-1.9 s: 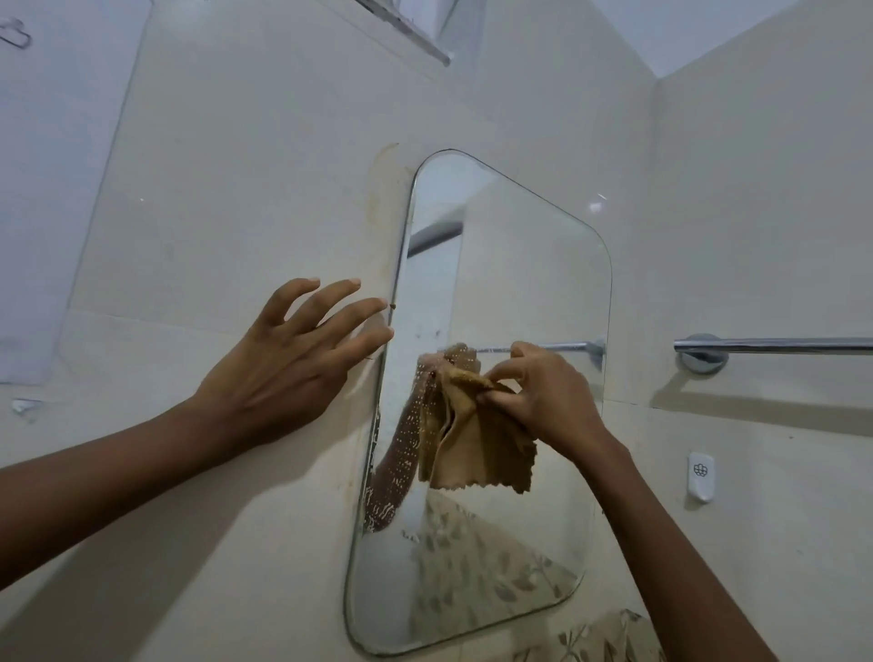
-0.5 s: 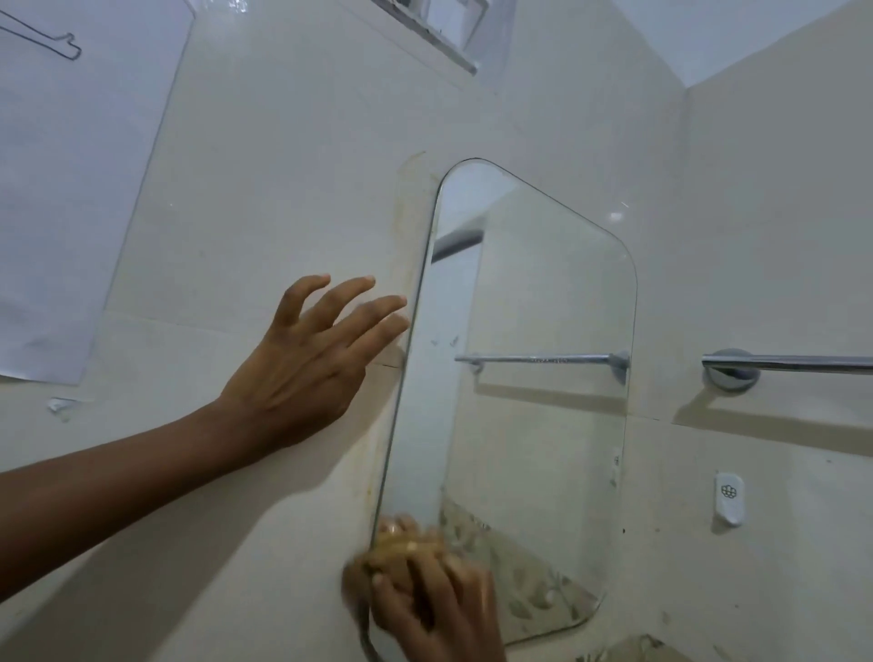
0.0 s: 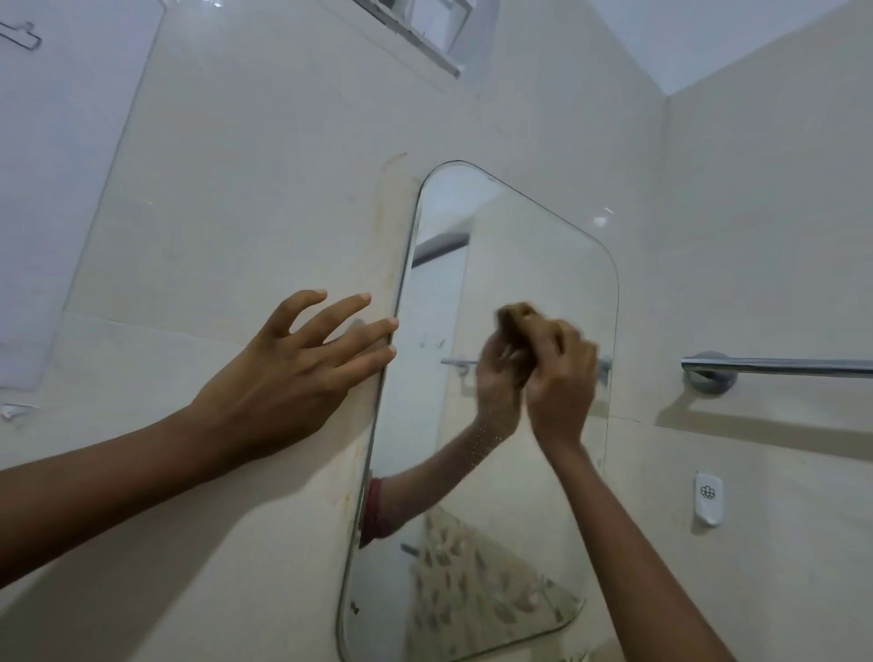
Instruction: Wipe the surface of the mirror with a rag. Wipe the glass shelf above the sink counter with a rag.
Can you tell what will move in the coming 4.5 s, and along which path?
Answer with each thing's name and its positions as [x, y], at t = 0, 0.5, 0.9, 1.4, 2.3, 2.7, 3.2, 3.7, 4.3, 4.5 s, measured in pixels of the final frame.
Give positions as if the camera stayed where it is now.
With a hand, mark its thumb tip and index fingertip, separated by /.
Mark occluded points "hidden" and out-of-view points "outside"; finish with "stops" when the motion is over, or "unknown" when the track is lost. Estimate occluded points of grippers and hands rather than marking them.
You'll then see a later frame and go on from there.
brown rag: [518, 322] [545, 362] [418, 431] [546, 466] [490, 573] outside outside outside outside outside
left hand: [336, 361]/[376, 343] [293, 350]/[352, 320] [337, 357]/[380, 339] [343, 362]/[379, 345] [342, 359]/[377, 347] [341, 359]/[376, 349] [343, 372]/[377, 355] outside outside outside
right hand: [542, 348]/[531, 316] [548, 384]/[553, 347] [418, 459]/[409, 420] [550, 481]/[560, 445] [497, 617]/[493, 558] outside outside outside outside outside

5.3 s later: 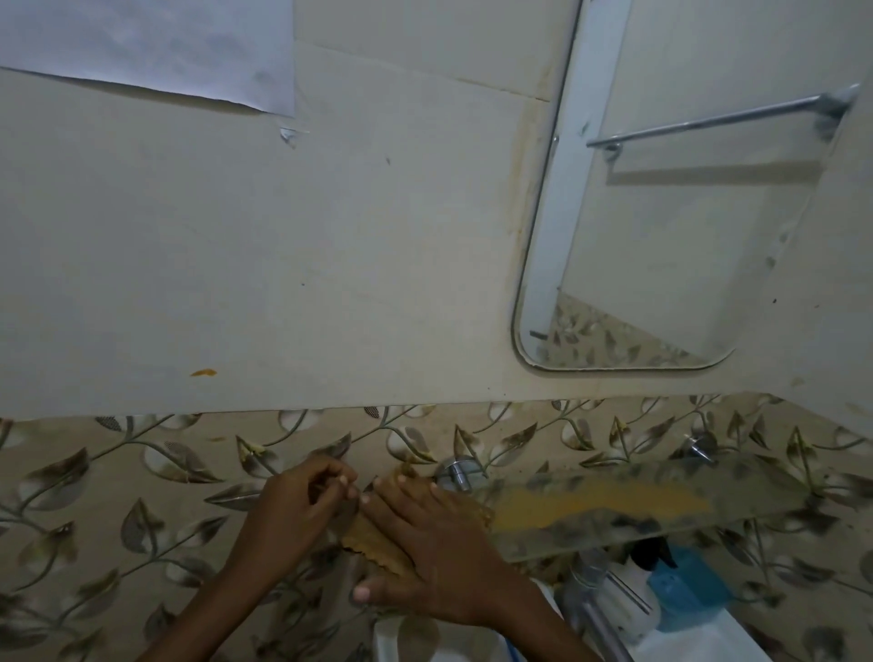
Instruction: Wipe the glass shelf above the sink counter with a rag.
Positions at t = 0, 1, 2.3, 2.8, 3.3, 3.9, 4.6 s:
brown rag: [389, 530] [500, 506] [597, 523] [558, 507] [652, 479] [705, 494] [671, 485]
left hand: [342, 476]/[354, 485] [429, 500]/[439, 488] [429, 504]/[436, 502] stops
right hand: [358, 584]/[359, 476] [494, 510]/[482, 470] [608, 533]/[579, 487] [571, 514]/[546, 477] [648, 469]/[635, 454] [713, 488]/[690, 469] [673, 483]/[652, 465]

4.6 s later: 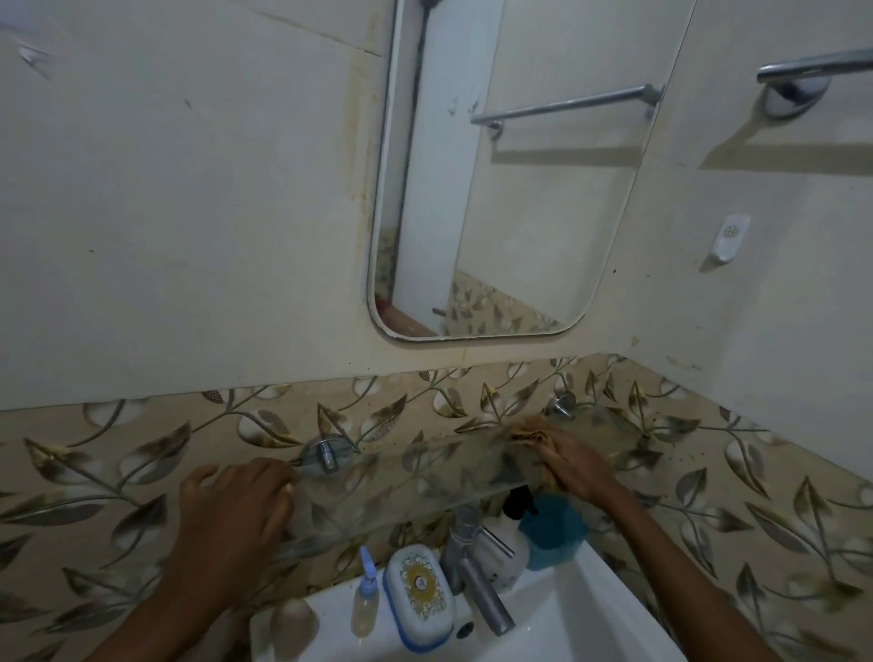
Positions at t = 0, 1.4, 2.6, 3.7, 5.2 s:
brown rag: [532, 441] [544, 436] [485, 429] [312, 510] [410, 525]
left hand: [281, 485]/[297, 490] [288, 481]/[296, 468] [287, 484]/[292, 470] [130, 511]/[161, 487] [191, 518]/[229, 502]
right hand: [532, 439]/[519, 425] [545, 433]/[543, 420] [484, 420]/[494, 419] [203, 503]/[233, 489] [317, 498]/[329, 482]

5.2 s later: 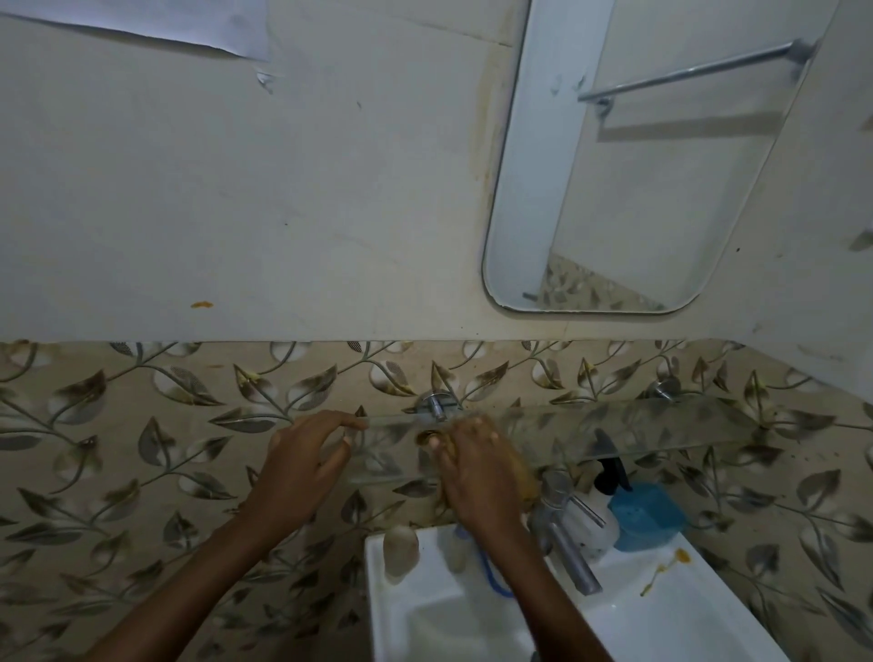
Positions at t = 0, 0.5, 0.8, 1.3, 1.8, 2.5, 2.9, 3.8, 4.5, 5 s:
brown rag: [511, 471] [443, 434] [441, 438] [335, 450] [359, 464] [588, 418] [460, 425] [534, 422] [697, 420] [554, 437]
left hand: [345, 433]/[371, 426] [312, 412]/[327, 382] [319, 412]/[341, 389] [302, 417]/[326, 395] [326, 406]/[348, 386] [362, 409]/[387, 397] [377, 410]/[401, 402] [412, 406]/[438, 393] [415, 408]/[431, 399] [421, 411]/[440, 400]
right hand: [434, 436]/[441, 427] [460, 393]/[454, 381] [457, 412]/[461, 396] [339, 457]/[346, 430] [378, 506]/[366, 477] [609, 430]/[602, 411] [488, 464]/[471, 448] [567, 451]/[538, 429] [713, 456]/[698, 437] [585, 452]/[566, 427]

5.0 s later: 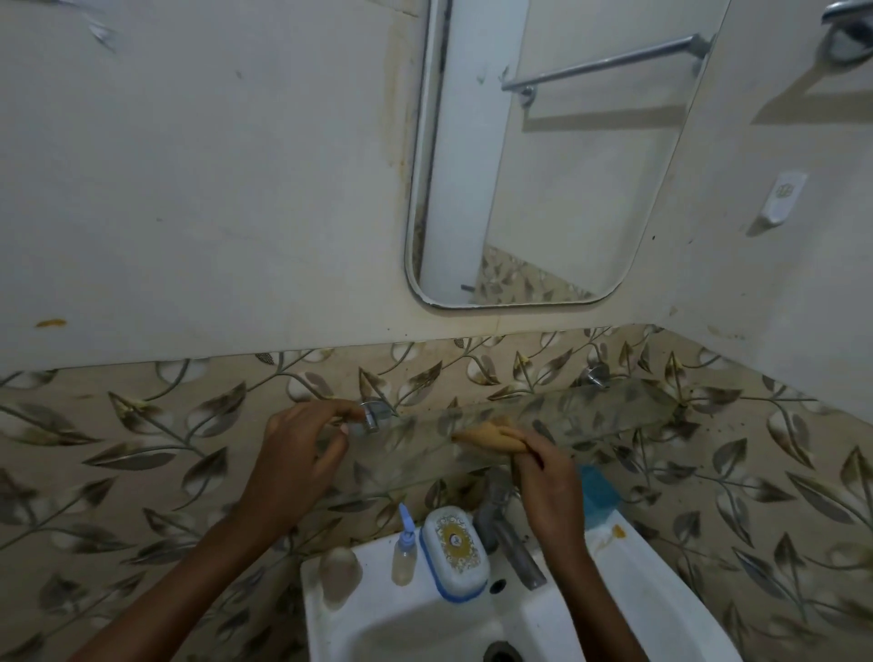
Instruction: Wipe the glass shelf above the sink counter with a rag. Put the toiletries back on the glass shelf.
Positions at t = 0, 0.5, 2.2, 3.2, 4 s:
brown rag: [491, 438] [426, 413] [607, 480] [592, 487] [599, 492]
left hand: [345, 427]/[367, 412] [401, 404]/[403, 395] [582, 571]/[599, 563] [525, 525]/[548, 518] [356, 588]/[349, 545]
right hand: [523, 451]/[502, 426] [451, 419]/[417, 403] [609, 452]/[606, 456] [624, 476]/[623, 474] [406, 562]/[417, 523]

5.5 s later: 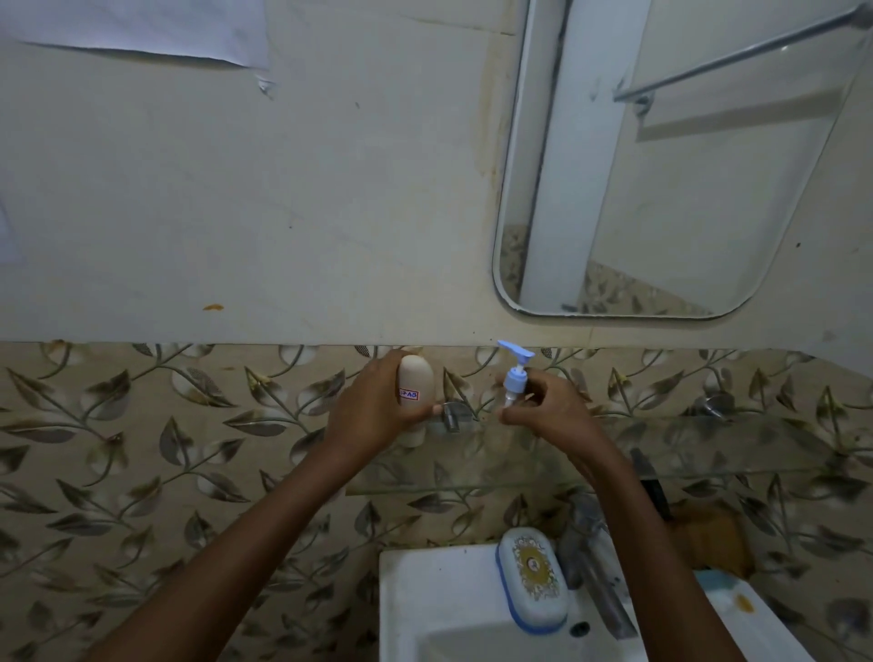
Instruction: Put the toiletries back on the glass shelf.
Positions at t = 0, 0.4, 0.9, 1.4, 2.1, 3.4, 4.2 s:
white and blue soap case: [532, 579] [532, 579] [532, 579] [526, 564] [636, 456] [602, 433] [602, 433]
white spray bottle with black trigger: [628, 532] [628, 532] [628, 532] [628, 532] hidden [636, 553] outside
left hand: [445, 408]/[417, 363] [444, 402]/[412, 356] [428, 400]/[385, 329] [491, 482]/[505, 474] [486, 479]/[503, 464] [516, 490]/[536, 499] [533, 463]/[560, 466]
right hand: [501, 416]/[497, 389] [507, 415]/[492, 386] [555, 415]/[546, 370] [497, 624]/[532, 576] [615, 474]/[649, 449] [632, 528]/[648, 522] outside

